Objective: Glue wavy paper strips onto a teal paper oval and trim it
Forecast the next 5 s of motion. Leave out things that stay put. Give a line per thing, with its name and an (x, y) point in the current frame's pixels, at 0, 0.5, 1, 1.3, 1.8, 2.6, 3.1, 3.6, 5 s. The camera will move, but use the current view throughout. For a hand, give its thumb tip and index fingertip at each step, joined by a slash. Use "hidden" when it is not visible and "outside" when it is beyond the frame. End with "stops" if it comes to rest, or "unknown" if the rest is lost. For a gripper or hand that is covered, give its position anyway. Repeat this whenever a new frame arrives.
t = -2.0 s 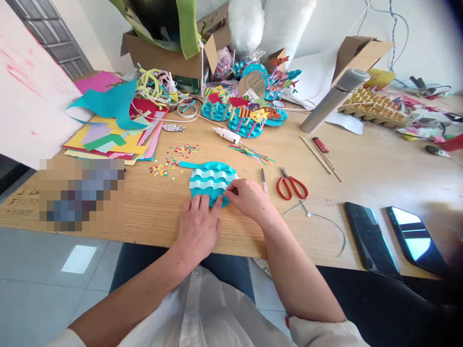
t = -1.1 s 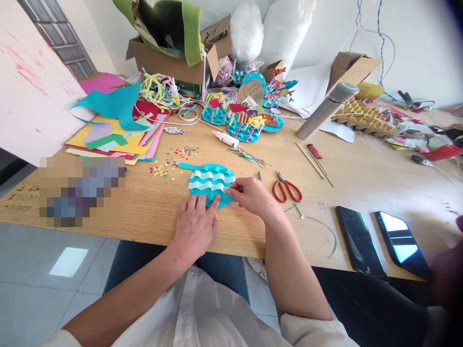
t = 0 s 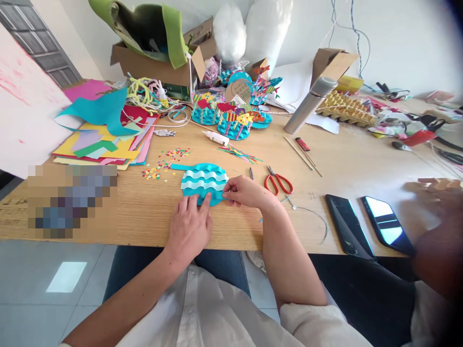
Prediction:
left hand: (206, 212)/(211, 195) (204, 212)/(208, 192) (208, 211)/(217, 188) (208, 212)/(216, 191) (211, 213)/(216, 200) (215, 214)/(221, 195) stops
right hand: (225, 197)/(225, 199) (225, 196)/(226, 202) (225, 196)/(227, 202) (227, 197)/(228, 202) (226, 196)/(227, 192) (229, 192)/(224, 190) (228, 193)/(224, 192) (229, 195)/(224, 192) (231, 190)/(227, 189)

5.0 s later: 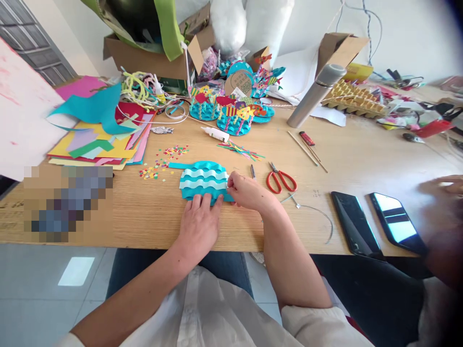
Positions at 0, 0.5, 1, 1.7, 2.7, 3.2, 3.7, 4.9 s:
teal paper oval with wavy strips: (204, 181) (204, 181) (204, 181) (204, 181) (204, 181) (204, 181) (204, 181) (202, 193)
teal paper strip: (214, 195) (215, 196) (216, 196) (217, 196) (217, 196) (216, 198) (216, 198) (212, 212)
left hand: (215, 213)/(221, 196) (214, 212)/(222, 196) (215, 211)/(221, 196) (210, 215)/(226, 199) (218, 213)/(224, 198) (194, 215)/(201, 189) (177, 217)/(182, 197) (181, 170)/(182, 177)
right hand: (232, 189)/(227, 188) (230, 189)/(227, 190) (231, 190)/(227, 191) (232, 178)/(235, 183) (233, 170)/(233, 175) (231, 161)/(228, 169) (213, 155)/(218, 164) (219, 164)/(219, 165)

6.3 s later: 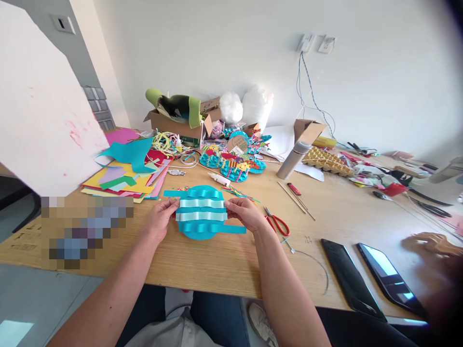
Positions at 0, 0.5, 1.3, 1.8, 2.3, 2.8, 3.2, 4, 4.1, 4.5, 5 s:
teal paper oval with wavy strips: (202, 212) (203, 213) (200, 207) (202, 205) (206, 197) (205, 197) (207, 196) (203, 191) (202, 193) (200, 193) (214, 181)
teal paper strip: (211, 228) (213, 227) (210, 222) (212, 218) (214, 211) (213, 211) (215, 212) hidden hidden hidden hidden
left hand: (184, 203)/(181, 208) (184, 203)/(182, 207) (182, 201)/(179, 206) (179, 199)/(181, 203) (189, 210)/(187, 214) (187, 209)/(186, 211) (188, 209)/(187, 212) (178, 190)/(180, 203) (181, 192)/(177, 209) (186, 203)/(178, 208) (201, 199)/(195, 200)
right hand: (225, 202)/(223, 210) (222, 202)/(225, 211) (223, 209)/(224, 216) (224, 206)/(227, 214) (226, 202)/(229, 209) (227, 203)/(227, 208) (228, 203)/(228, 206) (233, 203)/(225, 195) (231, 206)/(223, 199) (256, 204)/(251, 191) (275, 223)/(275, 226)

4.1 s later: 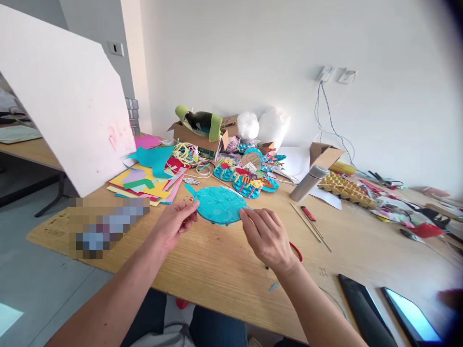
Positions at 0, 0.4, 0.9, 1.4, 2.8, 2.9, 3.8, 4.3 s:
teal paper oval with wavy strips: (220, 205) (216, 205) (231, 195) (217, 184) (217, 189) stops
red-handled scissors: (296, 252) (288, 248) (284, 245) (279, 205) (238, 218) (238, 218) (238, 219) (242, 217)
left hand: (202, 202)/(194, 218) (202, 213)/(193, 216) (217, 211)/(210, 211) (219, 206)/(212, 207) (225, 210)/(218, 211) stops
right hand: (247, 223)/(239, 214) (272, 224)/(267, 210) (287, 248)/(287, 251) (272, 204)/(268, 203) (232, 210)/(226, 219) (232, 210)/(227, 219) (231, 211)/(229, 221) (236, 208)/(232, 220)

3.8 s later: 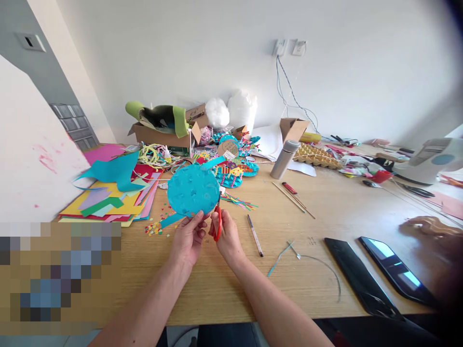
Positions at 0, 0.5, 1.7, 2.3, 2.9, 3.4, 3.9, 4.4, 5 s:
red-handled scissors: (218, 221) (221, 218) (223, 216) (225, 216) (226, 215) (227, 213) stops
right hand: (212, 211)/(213, 222) (216, 207)/(216, 220) (215, 207)/(222, 220) (217, 206)/(222, 218) (217, 207)/(224, 219) (219, 205)/(224, 217) (221, 204)/(225, 216) stops

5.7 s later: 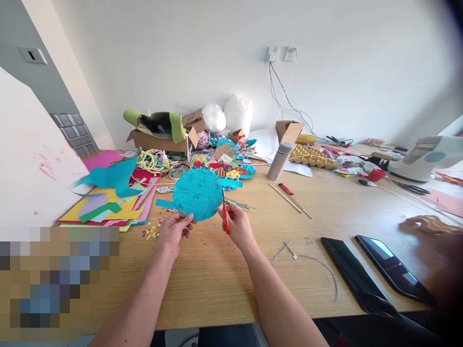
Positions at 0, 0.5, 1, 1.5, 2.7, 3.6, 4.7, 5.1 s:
teal paper oval with wavy strips: (198, 195) (198, 193) (200, 194) (201, 194) (201, 195) (200, 197) (194, 191) (204, 214)
red-handled scissors: (226, 214) (228, 212) (228, 213) (228, 213) (230, 212) (231, 212) (240, 207) (245, 205)
left hand: (198, 215)/(191, 219) (195, 212)/(189, 217) (196, 213)/(189, 217) (196, 214)/(189, 217) (196, 214)/(189, 218) (195, 215)/(188, 218) (186, 210)/(178, 215) (187, 223)/(178, 228)
right hand: (216, 206)/(224, 219) (221, 203)/(223, 215) (219, 204)/(223, 217) (220, 205)/(225, 217) (221, 205)/(228, 217) (221, 207)/(228, 216) (229, 201)/(234, 210) (230, 203)/(237, 204)

